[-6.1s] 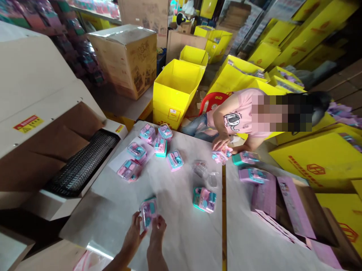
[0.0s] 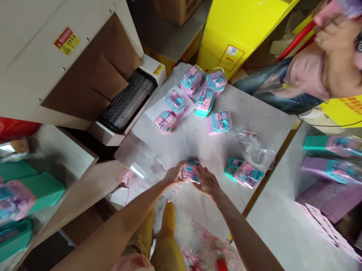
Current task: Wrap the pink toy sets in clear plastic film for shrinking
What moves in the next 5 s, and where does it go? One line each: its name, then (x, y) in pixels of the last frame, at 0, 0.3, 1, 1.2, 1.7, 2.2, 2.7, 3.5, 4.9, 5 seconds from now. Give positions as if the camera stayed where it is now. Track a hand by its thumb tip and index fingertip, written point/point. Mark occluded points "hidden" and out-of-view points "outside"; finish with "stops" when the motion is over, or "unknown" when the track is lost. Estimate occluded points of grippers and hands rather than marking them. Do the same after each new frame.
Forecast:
teal toy set case with clear lid: (191, 172) (191, 173) (200, 172) stops
crumpled clear plastic film: (171, 192) (170, 193) (179, 207) (191, 196) (197, 198) hidden hidden (192, 207) hidden hidden
small purple toy piece: hidden hidden hidden hidden hidden (198, 177) (195, 193) (209, 190) (196, 183) (196, 184)
left hand: (187, 182)/(188, 164) (186, 181)/(189, 165) (191, 194)/(192, 174) (197, 187)/(198, 164) (199, 187)/(198, 165) (192, 185)/(193, 167) (191, 194)/(195, 187) (193, 188)/(193, 188) (198, 181)/(195, 183) (198, 182)/(195, 183)
right hand: (193, 180)/(192, 168) (194, 183)/(194, 171) (197, 174)/(210, 168) (199, 177)/(210, 168) (228, 177)/(229, 175) (197, 172)/(198, 170) (197, 191)/(196, 190) (209, 185)/(206, 186) (197, 186)/(196, 182) (196, 187)/(196, 183)

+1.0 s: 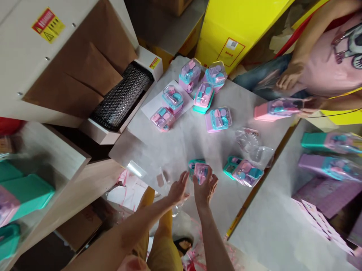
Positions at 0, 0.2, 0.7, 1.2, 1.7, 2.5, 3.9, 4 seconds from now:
crumpled clear plastic film: (177, 206) (189, 196) (195, 197) hidden hidden (190, 207) hidden hidden
small purple toy piece: hidden hidden hidden (196, 176) (193, 192) (208, 189) (195, 183) (194, 183)
left hand: (189, 193)/(190, 172) (195, 186)/(196, 162) (198, 186)/(197, 163) (190, 184)/(191, 166) (190, 194)/(193, 186) (192, 188)/(191, 187) (197, 180)/(193, 182) (196, 181)/(193, 182)
right hand: (196, 173)/(209, 167) (197, 176)/(209, 167) (228, 176)/(228, 173) (196, 171)/(196, 169) (196, 191)/(194, 190) (208, 184)/(204, 185) (195, 185)/(195, 181) (195, 186)/(194, 182)

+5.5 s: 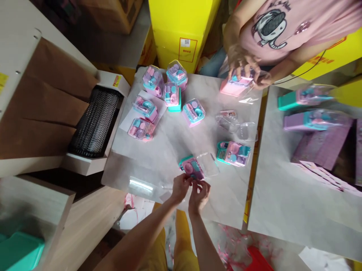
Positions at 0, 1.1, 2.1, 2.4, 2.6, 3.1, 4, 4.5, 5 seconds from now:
teal toy set case with clear lid: (191, 167) (191, 167) (187, 165) (191, 160) (198, 141) (211, 127) stops
pink toy set case with clear lid: (141, 129) (141, 129) (141, 129) (141, 129) (141, 129) (141, 129) (141, 129) (145, 137) (159, 164)
crumpled clear plastic film: hidden (180, 204) (174, 196) (175, 194) (176, 196) (160, 191) (131, 180) (128, 175) (135, 177)
left hand: (191, 179)/(193, 182) (180, 181)/(182, 186) (183, 172)/(179, 163) (183, 177)/(178, 166) (175, 181)/(173, 175) unknown
right hand: (195, 180)/(197, 182) (211, 174)/(211, 167) (188, 174)/(188, 162) (193, 167)/(193, 155) (200, 148)/(201, 136) (199, 140)/(204, 127) (145, 150)/(136, 137) (149, 140)/(139, 131) unknown

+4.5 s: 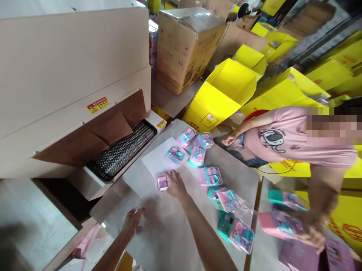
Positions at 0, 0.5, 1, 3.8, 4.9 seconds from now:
pink toy set case with clear lid: (165, 181) (178, 222) (197, 223) hidden (154, 210)
crumpled clear plastic film: (139, 220) (155, 231) (174, 247) hidden (131, 265)
left hand: (147, 209)/(140, 216) (168, 220)/(171, 202) (191, 222)/(186, 202) unknown

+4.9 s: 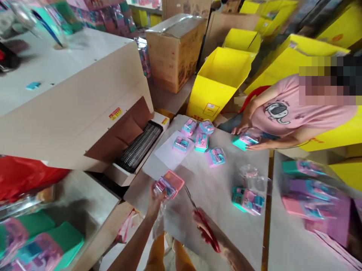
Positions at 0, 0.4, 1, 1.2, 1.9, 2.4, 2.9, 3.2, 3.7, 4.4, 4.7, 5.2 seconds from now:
pink toy set case with clear lid: (170, 185) (176, 189) (188, 195) (188, 195) (186, 196) (185, 197) (183, 201) (183, 203) (186, 200) (186, 199) (184, 198) (188, 199)
red-handled scissors: (203, 221) (208, 233) (205, 231) (205, 231) (205, 234) (211, 223) stops
crumpled clear plastic film: (159, 218) (165, 221) (177, 224) (177, 224) (171, 222) (167, 222) (166, 213) (169, 212) (170, 208) hidden hidden hidden
right hand: (192, 215)/(191, 215) (206, 225)/(200, 232) (202, 222)/(197, 227) (201, 223)/(197, 228) (200, 228)/(197, 234) (206, 214)/(202, 204) (195, 213)/(185, 211) (195, 214)/(185, 212) (193, 205)/(189, 206) (195, 199)/(191, 197) (194, 194)/(190, 196) (202, 192)/(201, 193)

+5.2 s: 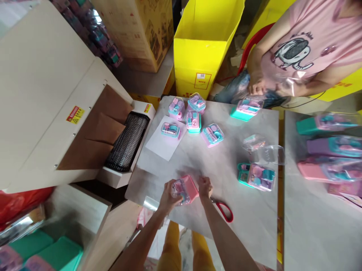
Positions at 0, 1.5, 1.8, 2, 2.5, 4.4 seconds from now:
pink toy set case with clear lid: (184, 190) (191, 189) (193, 189) (192, 190) (194, 189) (202, 180)
left hand: (181, 197)/(177, 182) (197, 195)/(193, 181) (200, 198)/(191, 178) (198, 204)/(193, 178) (196, 201)/(192, 177) unknown

